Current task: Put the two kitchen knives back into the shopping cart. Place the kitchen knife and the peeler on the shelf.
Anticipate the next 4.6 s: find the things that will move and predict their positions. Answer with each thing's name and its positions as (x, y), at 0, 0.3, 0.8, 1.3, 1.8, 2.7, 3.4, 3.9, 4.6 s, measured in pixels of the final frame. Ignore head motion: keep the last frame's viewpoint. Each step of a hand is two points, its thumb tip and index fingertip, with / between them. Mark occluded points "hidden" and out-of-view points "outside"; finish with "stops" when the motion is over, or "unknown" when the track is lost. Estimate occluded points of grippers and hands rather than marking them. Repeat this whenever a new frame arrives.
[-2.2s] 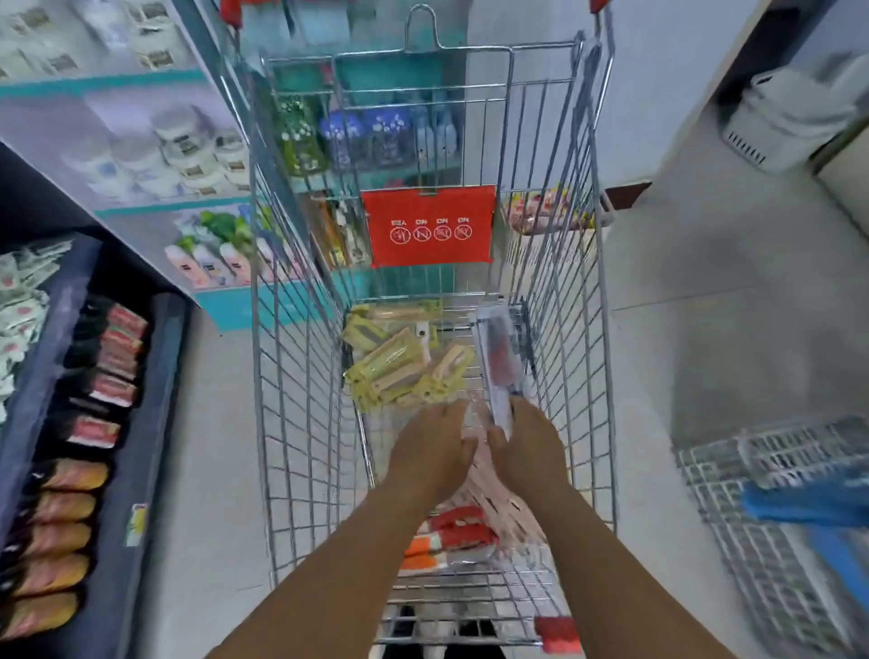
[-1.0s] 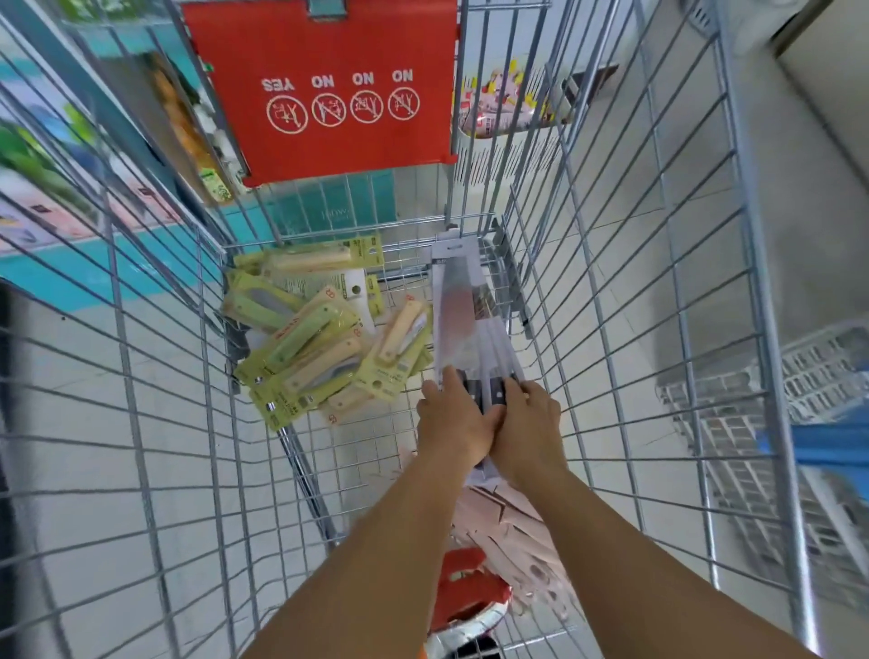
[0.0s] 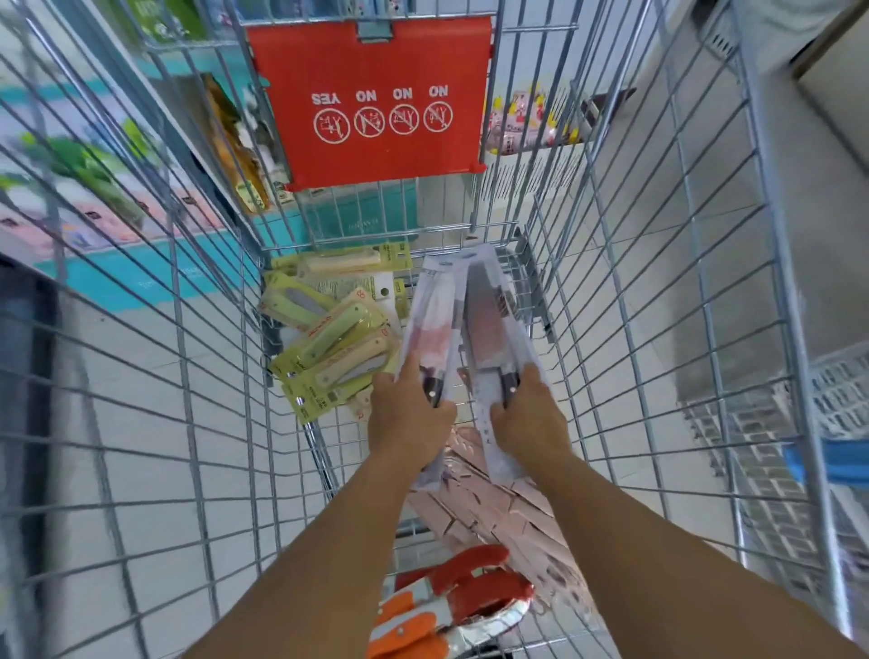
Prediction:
packaged black-handled kitchen knife: (434, 347) (429, 362) (413, 486) hidden hidden hidden hidden hidden hidden
packaged black-handled kitchen knife: (490, 353) (502, 374) (574, 459) hidden hidden hidden hidden hidden hidden
left hand: (447, 396)/(415, 348) (450, 418)/(411, 364) (474, 566)/(391, 468) unknown
right hand: (499, 400)/(521, 373) (513, 432)/(535, 374) (558, 529)/(564, 429) unknown

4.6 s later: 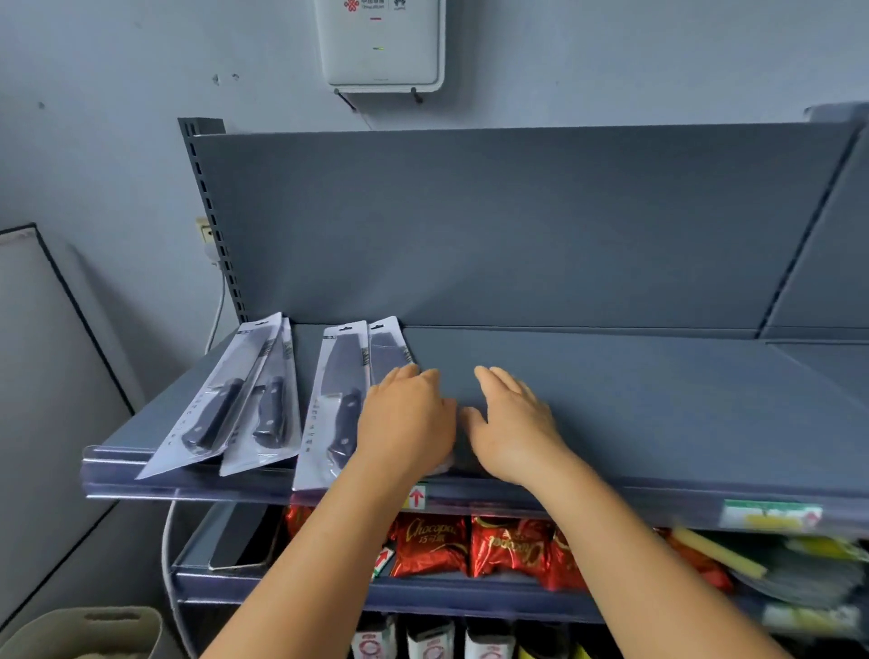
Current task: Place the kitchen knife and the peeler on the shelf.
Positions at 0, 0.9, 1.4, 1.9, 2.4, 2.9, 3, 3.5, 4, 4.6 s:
left hand: (446, 388)/(435, 378) outside unknown
right hand: (464, 396)/(478, 353) outside unknown

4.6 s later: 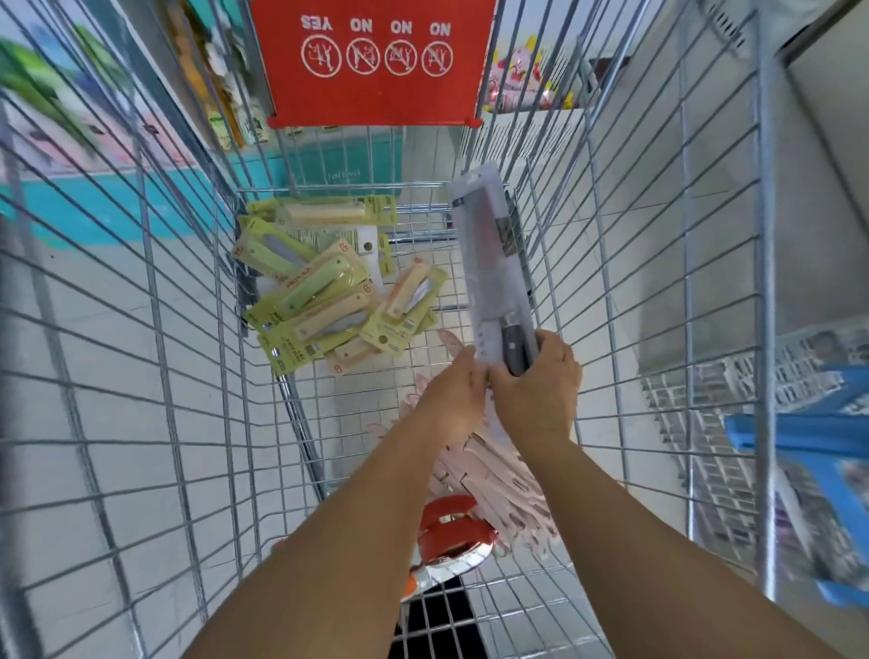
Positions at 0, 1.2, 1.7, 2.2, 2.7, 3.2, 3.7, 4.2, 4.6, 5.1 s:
packaged black-handled kitchen knife: (496, 292) (263, 408) (266, 429) (268, 438) (275, 424) hidden hidden hidden hidden hidden
pair of orange-handled peelers: (451, 535) (451, 535) (411, 543) (416, 535) (427, 483) hidden hidden hidden hidden hidden
left hand: (484, 364)/(476, 345) (319, 488)/(228, 477) (322, 514)/(217, 496) (325, 518)/(221, 502) (351, 522)/(214, 509) unknown
right hand: (495, 358)/(532, 335) (433, 561)/(393, 514) (422, 559)/(412, 523) (436, 529)/(410, 506) (456, 488)/(437, 484) unknown

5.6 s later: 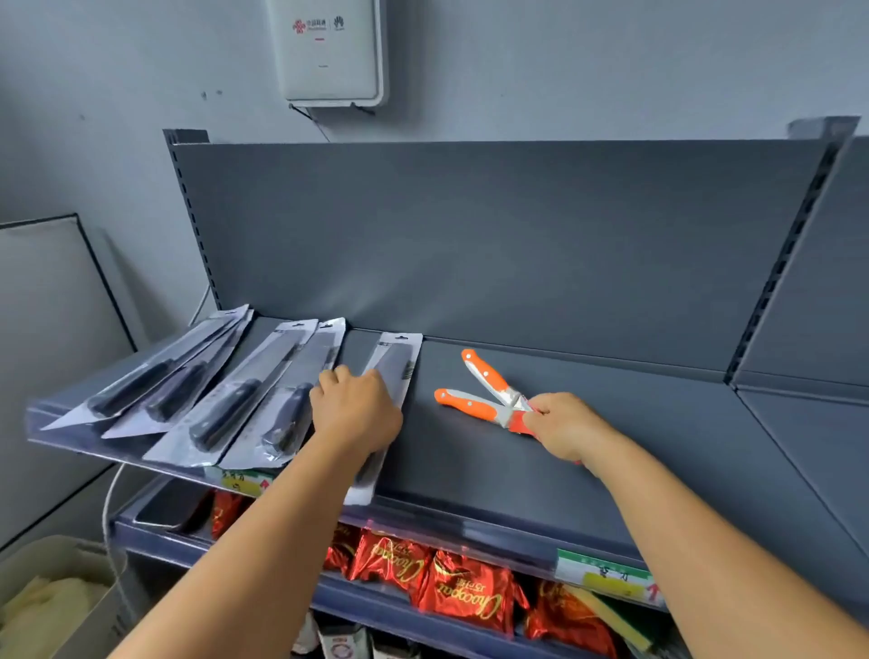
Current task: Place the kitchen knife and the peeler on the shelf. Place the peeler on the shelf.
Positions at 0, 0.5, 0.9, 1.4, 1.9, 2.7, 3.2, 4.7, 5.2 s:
packaged black-handled kitchen knife: (386, 394) (364, 419) (364, 419) hidden hidden hidden hidden hidden hidden
pair of orange-handled peelers: (502, 405) (535, 416) (535, 415) (600, 465) hidden hidden hidden hidden hidden
left hand: (388, 406)/(370, 383) (517, 414)/(517, 390) (578, 419)/(574, 378) outside unknown
right hand: (521, 419)/(533, 431) (564, 411)/(541, 389) (619, 451)/(629, 412) outside unknown

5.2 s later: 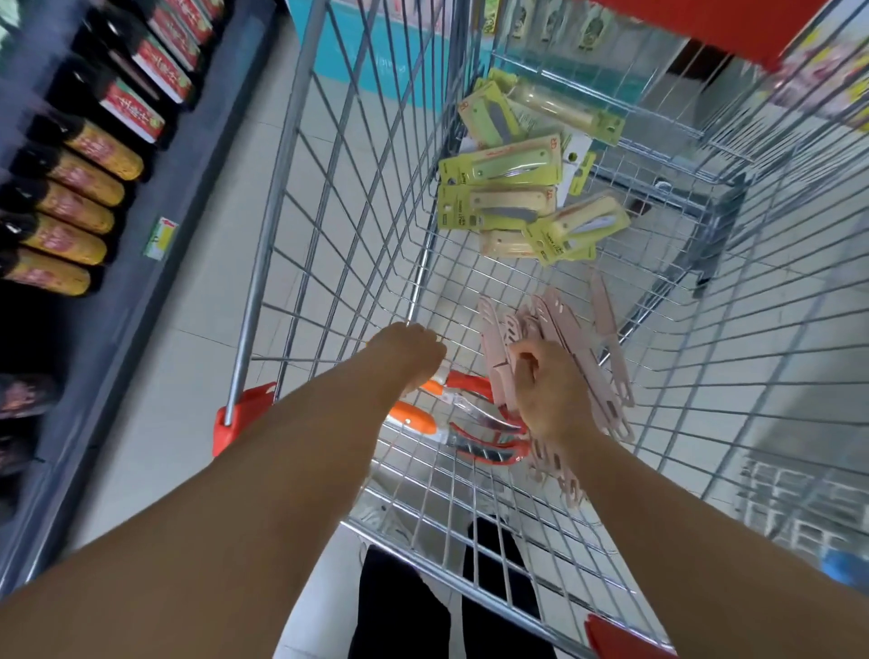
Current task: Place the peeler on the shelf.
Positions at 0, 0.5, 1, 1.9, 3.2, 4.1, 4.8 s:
pair of orange-handled peelers: (455, 391) (448, 280) (409, 264) (445, 216) hidden hidden hidden
pair of orange-handled peelers: (448, 435) (448, 435) (403, 409) (514, 313) hidden hidden hidden
left hand: (409, 370)/(429, 348) (413, 323)/(407, 308) (404, 313)/(394, 307) (449, 292)/(442, 291) unknown
right hand: (521, 352)/(511, 343) (493, 370)/(488, 368) (403, 424)/(406, 405) (510, 312)/(522, 291) unknown

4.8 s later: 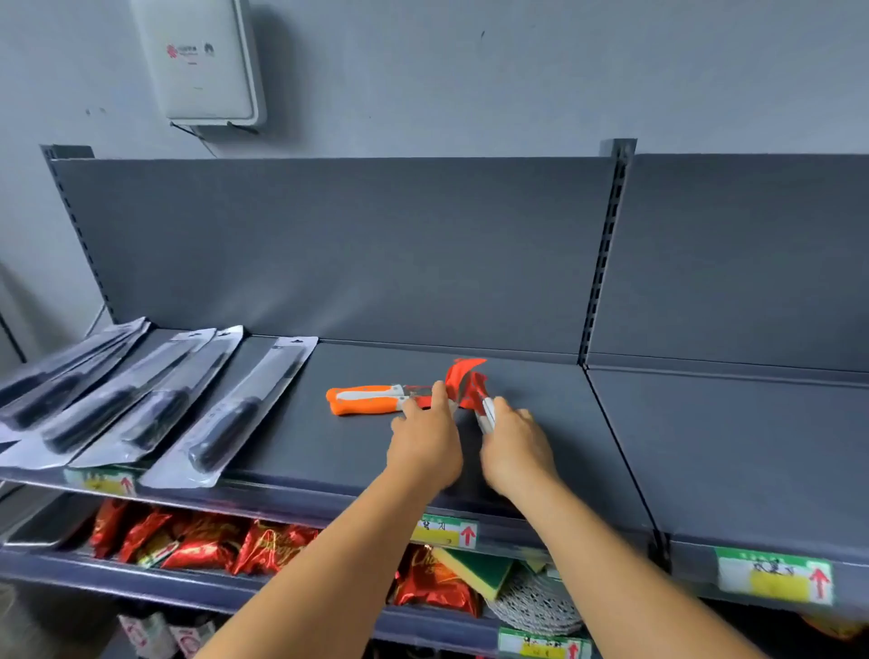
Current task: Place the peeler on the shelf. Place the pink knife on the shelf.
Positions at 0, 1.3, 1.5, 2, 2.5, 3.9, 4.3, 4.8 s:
pair of orange-handled peelers: (456, 385) (438, 406) (438, 406) hidden hidden hidden hidden hidden
left hand: (438, 437)/(437, 379) (650, 604)/(651, 539) outside unknown
right hand: (494, 431)/(493, 405) (670, 621)/(725, 575) outside unknown

